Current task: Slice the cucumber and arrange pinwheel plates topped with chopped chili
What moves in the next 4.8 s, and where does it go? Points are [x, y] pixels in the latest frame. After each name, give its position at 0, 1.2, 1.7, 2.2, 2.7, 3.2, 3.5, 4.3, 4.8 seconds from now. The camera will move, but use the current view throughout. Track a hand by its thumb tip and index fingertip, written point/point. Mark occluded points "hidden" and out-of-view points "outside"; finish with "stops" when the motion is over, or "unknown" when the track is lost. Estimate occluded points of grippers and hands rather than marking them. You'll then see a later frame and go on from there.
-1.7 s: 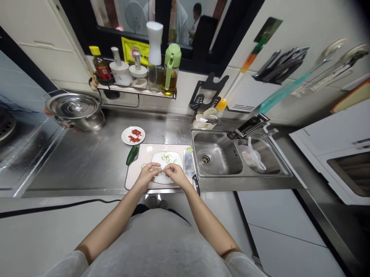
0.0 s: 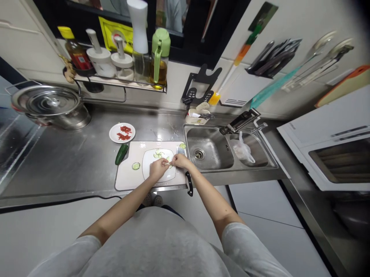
left hand: [168, 164]/[168, 162] [168, 159]/[167, 160] [168, 160]/[167, 160] [169, 159]/[167, 160] [146, 159]/[145, 158] [129, 165]/[128, 163] [130, 166]/[129, 164] [134, 166]/[134, 165] [134, 166]/[135, 165]
right hand: [170, 164]/[173, 163] [175, 161]/[178, 161] [175, 161]/[176, 162] [175, 162]/[177, 162] [184, 160]/[184, 162] [182, 163]/[182, 165] [182, 166]/[182, 168] [173, 171]/[173, 172] [169, 173]/[169, 175]

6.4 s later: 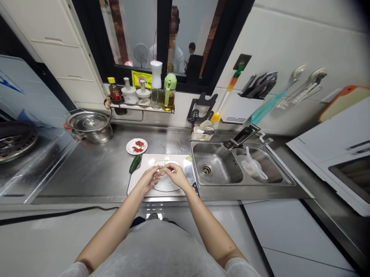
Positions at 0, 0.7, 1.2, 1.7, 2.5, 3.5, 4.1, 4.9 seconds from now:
thin cucumber slice: [162, 169] [167, 179] [169, 183] [170, 183] [168, 183] stops
left hand: [160, 165]/[162, 167] [167, 180]/[167, 174] [167, 183]/[169, 181] [167, 183]/[169, 182] [167, 183]/[168, 182] [145, 177]/[144, 173] [146, 176]/[144, 173] [148, 173]/[148, 171]
right hand: [164, 168]/[163, 169] [169, 181]/[168, 184] [172, 185]/[171, 184] [172, 187]/[171, 186] [170, 188]/[169, 187] [170, 188]/[169, 187] [171, 186]/[170, 185] [174, 183]/[172, 181]

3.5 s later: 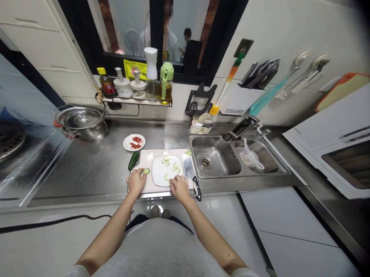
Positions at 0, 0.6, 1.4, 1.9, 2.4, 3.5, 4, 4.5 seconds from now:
thin cucumber slice: [146, 171] [146, 171] [148, 170] [158, 167] [162, 164] [162, 165] [164, 166] [165, 175]
left hand: [145, 173]/[144, 170] [146, 172]/[144, 169] [147, 169]/[148, 167] [157, 167]/[155, 161] [162, 168]/[160, 162] [160, 163]/[162, 162] [164, 168]/[162, 159] [165, 175]/[164, 171]
right hand: [171, 183]/[170, 182] [172, 181]/[171, 180] [175, 178]/[172, 176] [169, 167]/[167, 163] [165, 165]/[165, 167] [164, 165]/[164, 166] [166, 167]/[168, 170] [165, 174]/[169, 174]

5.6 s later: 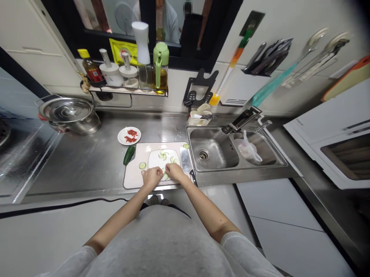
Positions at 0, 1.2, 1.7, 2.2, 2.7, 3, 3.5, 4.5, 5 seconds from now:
thin cucumber slice: [142, 165] [142, 165] [142, 165] [142, 165] [142, 165] [142, 165] [143, 165] [149, 154] [156, 152]
left hand: [162, 172]/[162, 174] [163, 174]/[165, 174] [162, 174]/[165, 175] [163, 174]/[165, 174] [148, 168]/[150, 166] [143, 167]/[142, 162] [142, 166]/[142, 163] [150, 153]/[149, 150] [157, 155]/[155, 147]
right hand: [167, 171]/[167, 171] [172, 172]/[172, 172] [170, 171]/[171, 171] [168, 175]/[170, 175] [173, 171]/[174, 174] [173, 170]/[173, 173] [173, 171]/[173, 174] [163, 157]/[163, 157] [157, 151]/[159, 153]

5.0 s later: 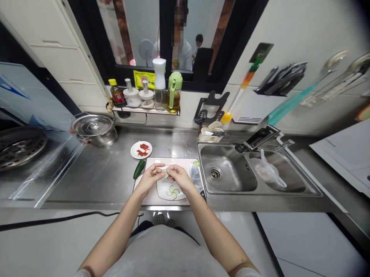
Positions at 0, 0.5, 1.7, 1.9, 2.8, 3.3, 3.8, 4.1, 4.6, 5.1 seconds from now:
thin cucumber slice: [165, 171] [166, 174] [166, 174] [163, 172] [163, 177] [163, 178] stops
left hand: [166, 173]/[165, 165] [167, 174]/[167, 167] [165, 175]/[164, 171] [162, 170]/[164, 171] [160, 177]/[162, 172] [160, 176]/[162, 174] [160, 178]/[162, 175] [160, 178]/[162, 176] [158, 175]/[160, 173] [145, 177]/[145, 174]
right hand: [166, 169]/[168, 171] [166, 170]/[167, 173] [166, 172]/[169, 175] [166, 171]/[169, 174] [165, 179]/[165, 181] [166, 181]/[165, 180] [164, 184]/[164, 182] [163, 184]/[164, 182] [164, 182]/[165, 180] [185, 177]/[184, 178]

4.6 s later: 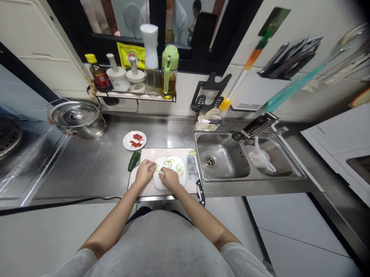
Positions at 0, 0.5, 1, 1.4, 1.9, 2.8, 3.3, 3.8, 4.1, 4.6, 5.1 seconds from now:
thin cucumber slice: hidden [148, 173] [148, 172] [152, 175] [161, 173] [164, 173] [160, 170] stops
left hand: [154, 166]/[156, 164] [141, 168]/[141, 166] [147, 172]/[147, 170] [150, 172]/[150, 171] [161, 173]/[159, 168] [160, 172]/[160, 168] [159, 171]/[157, 166] [157, 173]/[156, 168] stops
right hand: [161, 173]/[162, 170] [182, 168]/[181, 168] [182, 173]/[180, 174] [174, 176]/[173, 175] [163, 172]/[164, 175] [165, 169]/[165, 172] [162, 169]/[165, 171] [160, 171]/[163, 172] [159, 170]/[162, 169] stops

